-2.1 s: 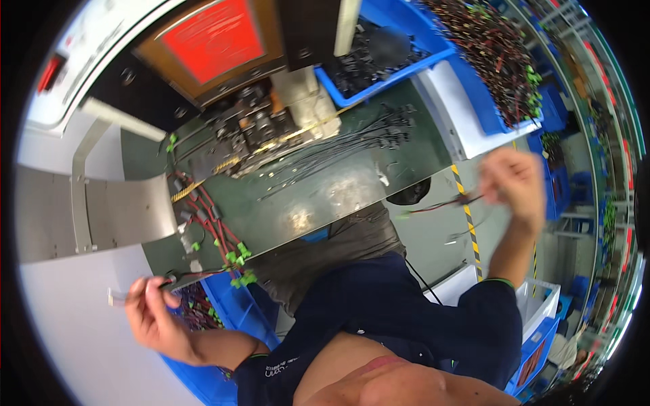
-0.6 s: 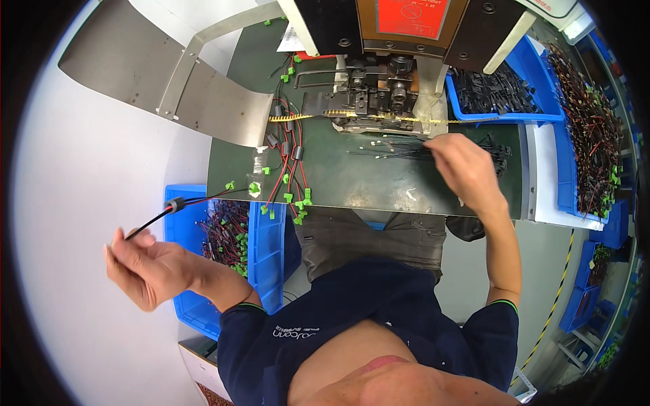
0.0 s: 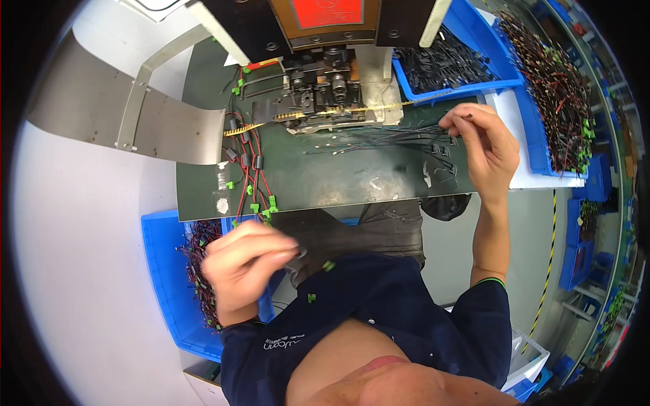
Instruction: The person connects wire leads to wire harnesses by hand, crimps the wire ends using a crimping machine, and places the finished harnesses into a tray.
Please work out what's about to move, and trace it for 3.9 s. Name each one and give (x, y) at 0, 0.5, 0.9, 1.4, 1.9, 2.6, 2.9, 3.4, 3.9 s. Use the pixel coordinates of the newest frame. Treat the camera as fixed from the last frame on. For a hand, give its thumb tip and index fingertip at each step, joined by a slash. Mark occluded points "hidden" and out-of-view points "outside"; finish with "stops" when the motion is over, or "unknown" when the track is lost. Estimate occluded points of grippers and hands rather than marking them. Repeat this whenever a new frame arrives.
red and black wire harness with green connectors: (298, 259) (358, 221) (387, 203) (373, 210) (340, 207) (332, 203) (339, 209) stops
black wire lead: (447, 130) (485, 128) (483, 130) (392, 182) (336, 199) stops
left hand: (287, 252)/(284, 247) (391, 180)/(390, 175) (396, 159)/(397, 153) (353, 187)/(357, 179) (319, 192)/(320, 182) (323, 193)/(321, 191) (322, 189)/(319, 190) (316, 185)/(317, 186) (323, 188)/(324, 185)
right hand: (460, 120)/(458, 108) (477, 131)/(473, 122) (480, 136)/(471, 129) (393, 191)/(394, 188) (343, 202)/(342, 199) (332, 195)/(332, 190) (331, 191)/(327, 186) (332, 190)/(331, 187) (336, 187)/(328, 189)

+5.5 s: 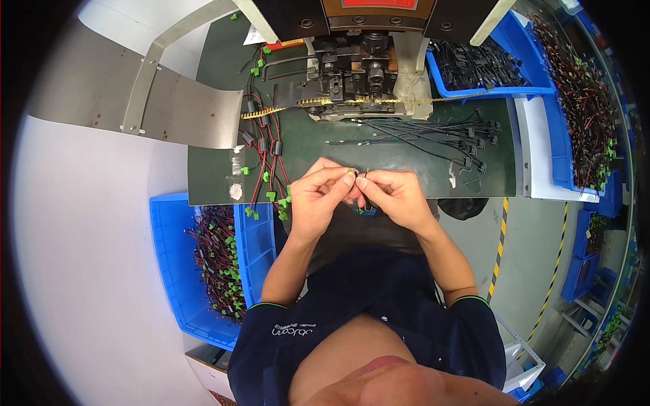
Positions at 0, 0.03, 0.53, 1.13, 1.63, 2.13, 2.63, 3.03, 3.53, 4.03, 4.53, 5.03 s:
red and black wire harness with green connectors: (366, 205) (366, 205) (370, 200) (369, 170) (368, 169) (439, 214) hidden hidden hidden hidden hidden hidden
black wire lead: (368, 203) (368, 203) (376, 190) (379, 178) (378, 176) (450, 206) hidden hidden hidden hidden hidden hidden
red and black wire harness with green connectors: (277, 148) (277, 148) (277, 148) (277, 148) (273, 150) (260, 181) (245, 193) (243, 198) (253, 197) (251, 194) (245, 221) (264, 225)
left hand: (348, 177)/(353, 171) (349, 177)/(353, 171) (316, 169)/(311, 157) (291, 170)/(287, 155) (280, 176)/(279, 155) (257, 182)/(264, 176) (218, 178)/(221, 170) (217, 193)/(214, 182) (230, 197)/(229, 181) (244, 186)/(249, 169) (229, 204)/(237, 191) (254, 218)/(264, 212)
right hand: (360, 182)/(353, 191) (360, 182)/(353, 191) (373, 157)/(362, 161) (377, 112)/(367, 116) (378, 110)/(367, 114) (459, 184)/(446, 189) unknown

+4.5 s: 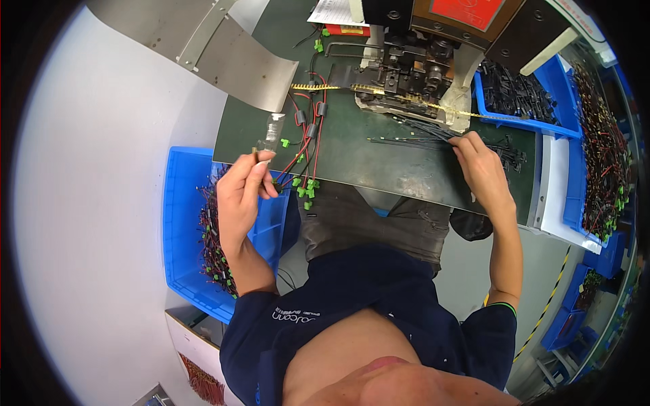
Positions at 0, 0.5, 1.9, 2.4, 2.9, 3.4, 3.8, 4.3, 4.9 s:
red and black wire harness with green connectors: (274, 183) (289, 193) (391, 190) (401, 189) (401, 192) (399, 190) (400, 192) (397, 192) (390, 192)
black wire lead: hidden (439, 161) (392, 192) (405, 193) (405, 197) (404, 196) (411, 201) (410, 205) (411, 213)
left hand: (261, 163)/(271, 154) (280, 185)/(290, 182) (364, 161)/(368, 156) (389, 180)/(395, 172) (386, 175)/(394, 172) (384, 167)/(393, 166) (384, 177)/(389, 173) (382, 180)/(383, 176) (380, 174)/(384, 160)
right hand: (456, 152)/(458, 144) (463, 171)/(459, 168) (399, 204)/(396, 198) (391, 188)/(387, 185) (389, 192)/(389, 188) (388, 190)/(388, 185) (393, 191)/(393, 185) (393, 194)/(394, 186) (394, 201)/(394, 193)

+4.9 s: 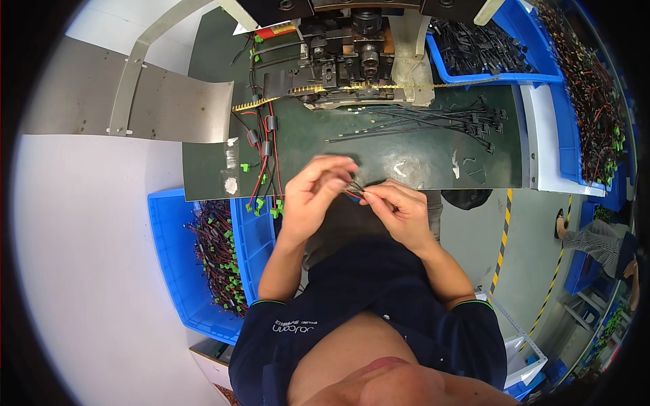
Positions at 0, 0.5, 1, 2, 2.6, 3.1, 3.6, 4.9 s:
black wire lead: (391, 207) (394, 215) (392, 232) (399, 221) (396, 203) (384, 192) (372, 186) (353, 191)
left hand: (345, 177)/(346, 161) (347, 192)/(353, 173) (351, 202)/(346, 176) (339, 178)/(335, 172) (359, 187)/(361, 182) (351, 180)/(352, 171) (347, 181)/(349, 170) (344, 174)/(341, 172)
right hand: (369, 199)/(367, 191) (370, 204)/(370, 194) (374, 206)/(375, 197) (372, 204)/(373, 195) (373, 194)/(371, 185) (390, 178)/(390, 164) (375, 185)/(376, 180) (356, 175)/(355, 174)

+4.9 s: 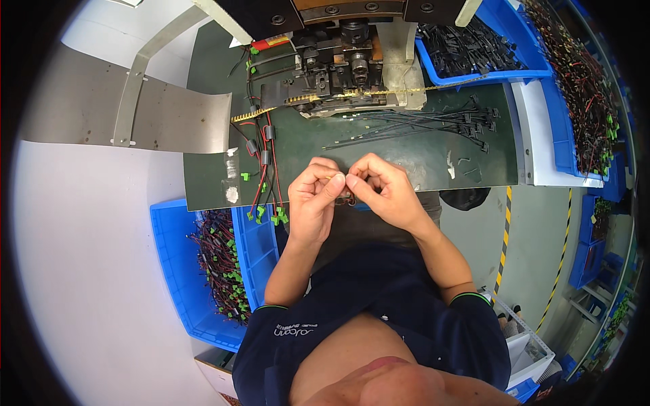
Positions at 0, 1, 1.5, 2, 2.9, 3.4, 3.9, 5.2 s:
red and black wire harness with green connectors: (350, 200) (357, 199) (352, 201) (353, 198) (372, 172) (372, 165) (369, 172) hidden
black wire lead: (350, 196) (353, 194) (351, 198) (354, 195) (363, 179) (363, 175) (359, 180) hidden
red and black wire harness with green connectors: hidden (264, 157) (264, 157) (264, 157) (264, 157) (251, 144) (246, 163) (242, 259)
left hand: (341, 180)/(338, 178) (337, 184)/(337, 180) (338, 180)/(339, 174) (338, 178)/(341, 170) (269, 158)/(263, 149) (262, 165)/(259, 152) (254, 168)/(250, 156) (193, 255)/(178, 230)
right hand: (353, 180)/(352, 179) (351, 183)/(348, 176) (345, 185)/(342, 181) (351, 181)/(346, 182) (368, 109)/(359, 115) (365, 102)/(357, 110) (367, 108)/(357, 118) (401, 141)/(400, 135)

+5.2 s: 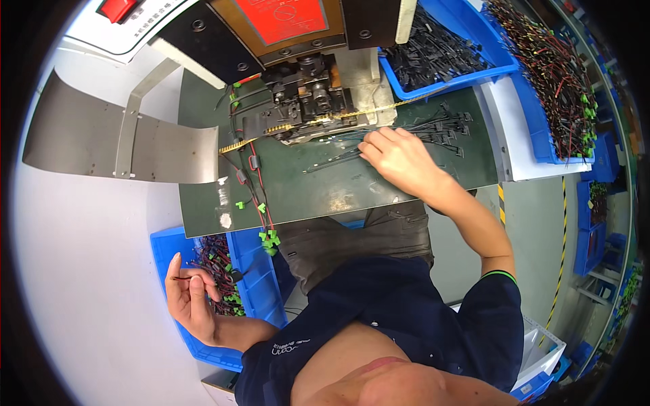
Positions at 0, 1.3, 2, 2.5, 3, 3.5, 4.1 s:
red and black wire harness with green connectors: (234, 275) (332, 212) (312, 207) (315, 204) (317, 206) (317, 211) (312, 212)
black wire lead: hidden (435, 173) (342, 196) (344, 196) (343, 195) (331, 196) (320, 203)
left hand: (191, 275)/(177, 253) (310, 196)/(309, 185) (312, 195)/(310, 190) (316, 197)/(315, 190) (309, 194)/(306, 184) (304, 195)/(302, 187) (303, 200)/(300, 190)
right hand: (376, 157)/(375, 152) (438, 160)/(431, 158) (328, 200)/(328, 195) (325, 198)/(324, 197) (326, 195)/(323, 195) (330, 197)/(325, 188) (321, 208)/(323, 204)

